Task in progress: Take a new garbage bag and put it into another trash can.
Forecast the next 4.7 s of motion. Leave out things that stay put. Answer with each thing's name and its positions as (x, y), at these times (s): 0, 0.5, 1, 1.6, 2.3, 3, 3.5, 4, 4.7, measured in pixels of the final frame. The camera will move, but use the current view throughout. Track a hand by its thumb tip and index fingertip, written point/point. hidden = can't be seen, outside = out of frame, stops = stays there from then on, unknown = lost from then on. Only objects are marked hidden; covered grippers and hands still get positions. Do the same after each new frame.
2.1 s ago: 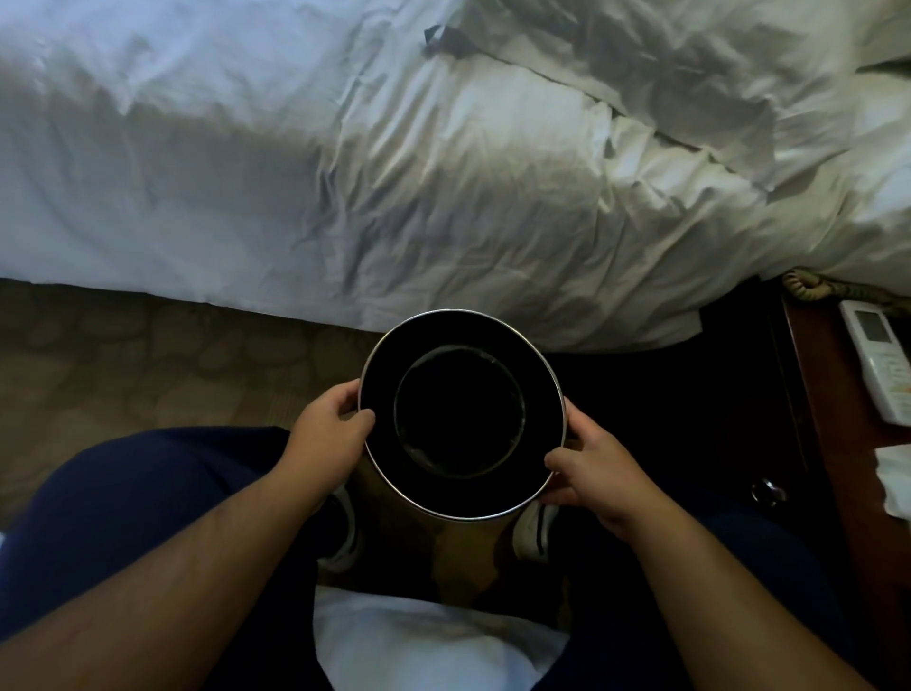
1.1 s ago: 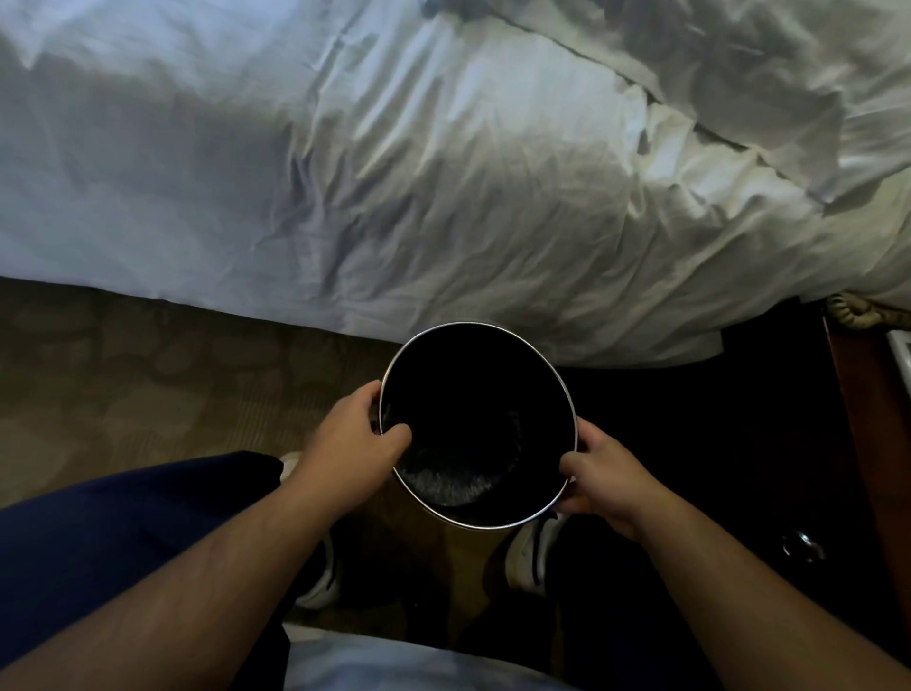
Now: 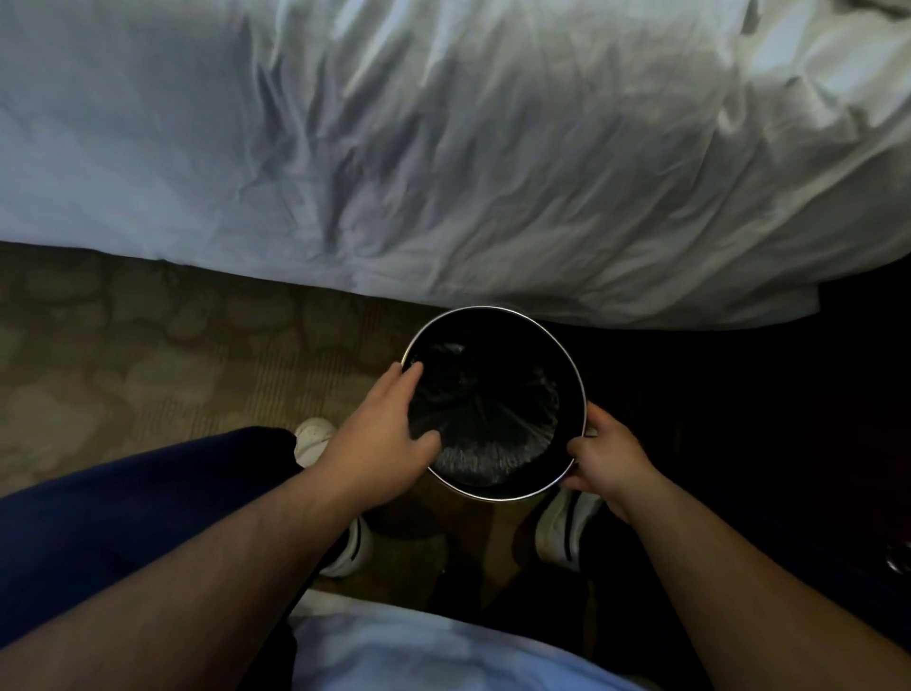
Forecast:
left hand: (440, 428)/(420, 353) (434, 431)/(416, 364) (437, 440)/(420, 370) (431, 427)/(417, 376) (339, 643)/(342, 558) outside/(188, 669) (291, 464)/(314, 496) (140, 399)/(177, 447) unknown
right hand: (570, 452)/(565, 397) (552, 438)/(548, 399) (549, 436)/(561, 422) (545, 444)/(557, 467) (635, 579)/(635, 616) outside (600, 491)/(594, 531) (660, 451)/(644, 527) unknown

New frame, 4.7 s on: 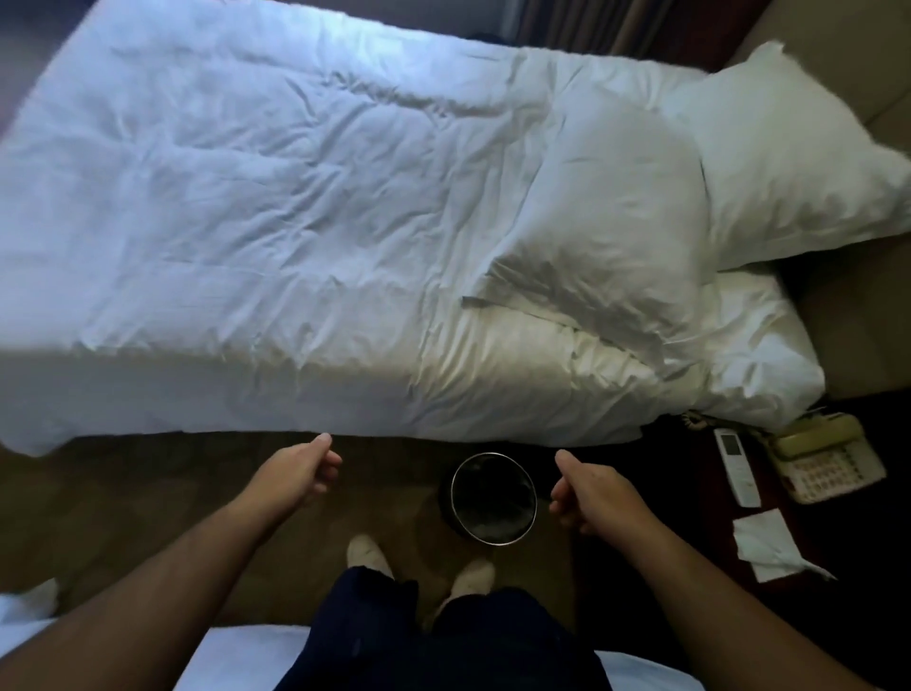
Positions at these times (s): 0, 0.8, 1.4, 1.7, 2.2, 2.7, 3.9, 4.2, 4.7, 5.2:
left hand: (325, 436)/(340, 464) outside/(11, 547) outside outside outside outside unknown
right hand: (560, 453)/(552, 497) (281, 385)/(308, 409) outside outside outside outside unknown

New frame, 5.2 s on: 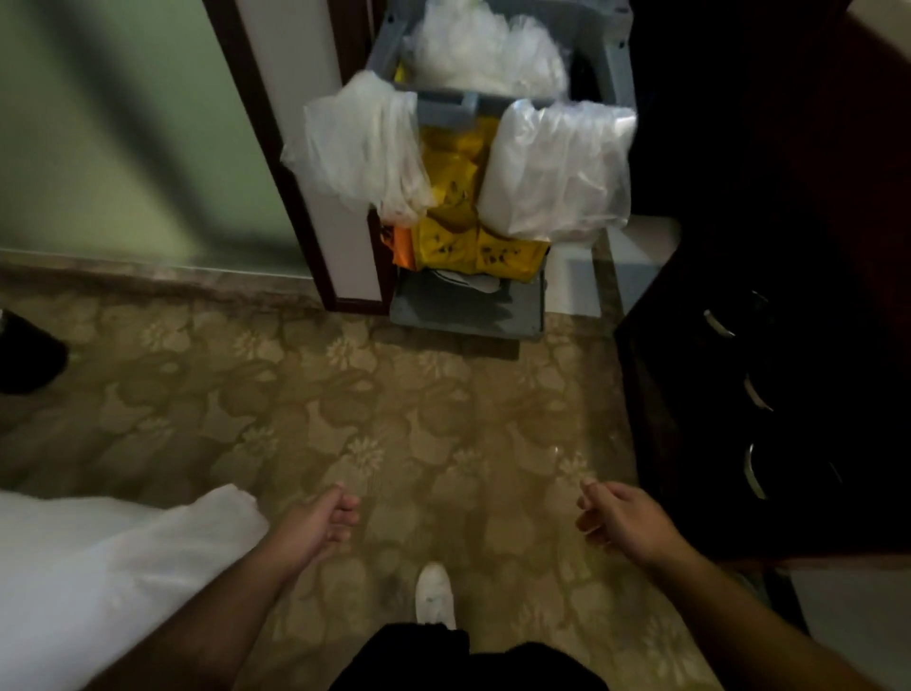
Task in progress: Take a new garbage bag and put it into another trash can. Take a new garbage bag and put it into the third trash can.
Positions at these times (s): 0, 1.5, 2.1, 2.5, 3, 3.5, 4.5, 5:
translucent white garbage bag: hidden (390, 133) (425, 35) (539, 108) outside hidden hidden hidden
left hand: (342, 482)/(359, 509) (270, 134)/(287, 153) (363, 27)/(386, 70) (544, 38)/(568, 76) outside unknown
right hand: (586, 481)/(579, 514) (380, 116)/(396, 133) (423, 21)/(426, 14) (527, 147)/(537, 115) outside unknown

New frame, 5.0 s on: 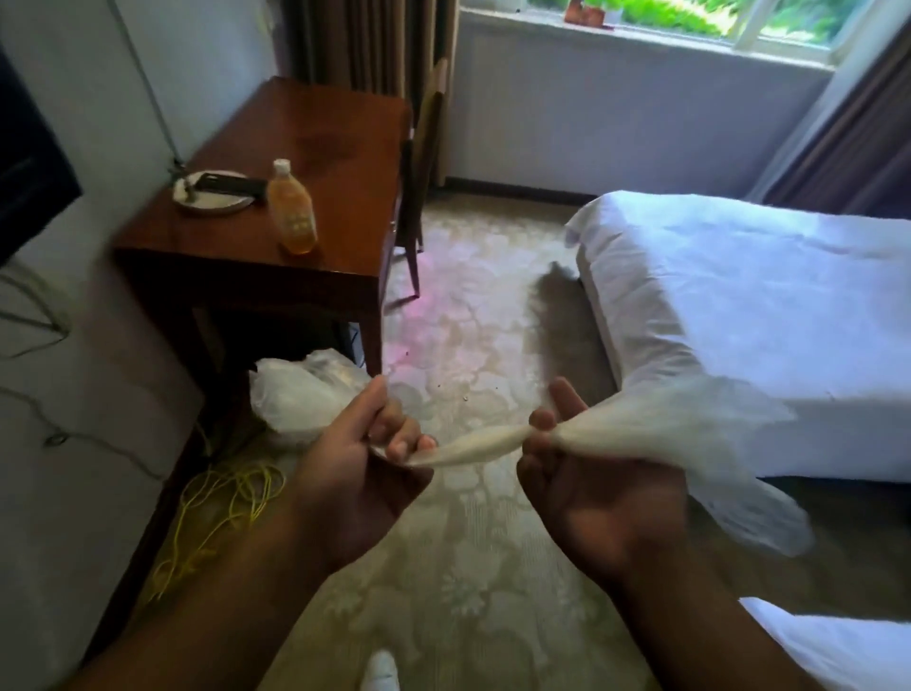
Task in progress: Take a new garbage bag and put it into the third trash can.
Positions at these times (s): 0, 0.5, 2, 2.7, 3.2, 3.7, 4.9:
translucent white garbage bag: (498, 442) (546, 259) (562, 63) (573, 28) (595, 35) (633, 17) (759, 52)
left hand: (384, 380)/(377, 439) (454, 212)/(451, 236) (526, 44)/(526, 54) (540, 21)/(539, 28) (570, 23)/(569, 33) (622, 0)/(620, 18) (748, 53)/(741, 52)
right hand: (582, 417)/(520, 398) (524, 295)/(524, 262) (584, 53)/(585, 63) (594, 9)/(594, 30) (616, 29)/(610, 36) (648, 14)/(642, 22) (780, 42)/(775, 51)

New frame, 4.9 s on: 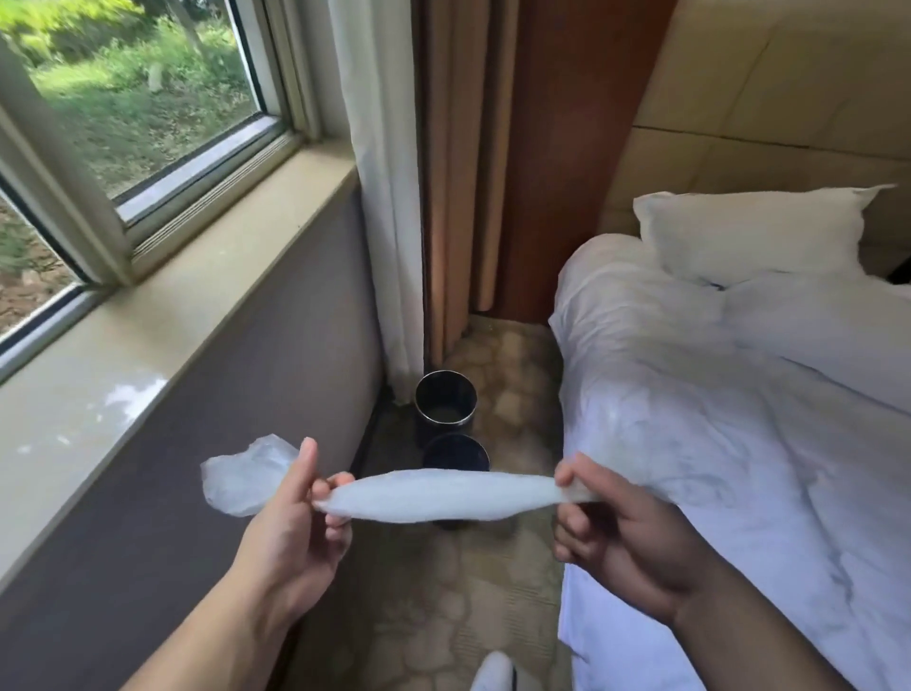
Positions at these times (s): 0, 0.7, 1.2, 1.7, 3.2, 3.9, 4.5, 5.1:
translucent white garbage bag: (448, 496) (503, 264) (456, 215) (427, 256) (452, 371) (521, 386) (515, 384) (476, 411)
left hand: (317, 439)/(316, 493) (406, 233)/(412, 241) (374, 228)/(382, 226) (397, 278)/(403, 296) (451, 424)/(453, 424) (530, 436)/(506, 441) (514, 408)/(524, 410) (473, 433)/(467, 422)
right hand: (556, 466)/(559, 493) (578, 255)/(581, 268) (493, 184)/(498, 190) (414, 214)/(421, 217) (453, 335)/(450, 342) (540, 364)/(529, 366) (516, 365)/(515, 369) (477, 401)/(471, 406)

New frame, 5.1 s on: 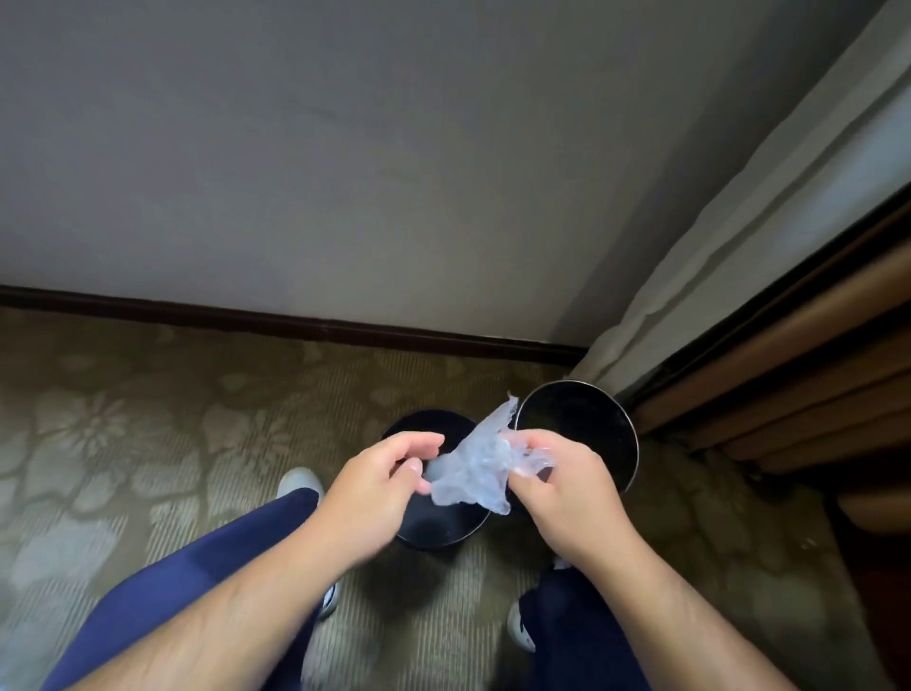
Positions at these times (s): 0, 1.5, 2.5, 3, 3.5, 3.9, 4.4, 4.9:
translucent white garbage bag: (481, 460) (457, 453) (427, 501) (423, 460) (429, 454) (435, 476) (434, 481) (433, 483)
left hand: (423, 462)/(447, 439) (424, 452)/(408, 468) (406, 570)/(411, 490) (403, 439)/(412, 428) (411, 448)/(394, 397) (394, 456)/(377, 423) (406, 502)/(388, 471) (393, 467)/(393, 495)
right hand: (508, 461)/(489, 445) (505, 430)/(504, 430) (498, 423)/(487, 451) (452, 461)/(433, 454) (443, 430)/(460, 402) (463, 452)/(483, 446) (476, 480)/(486, 477) (499, 501)/(472, 520)

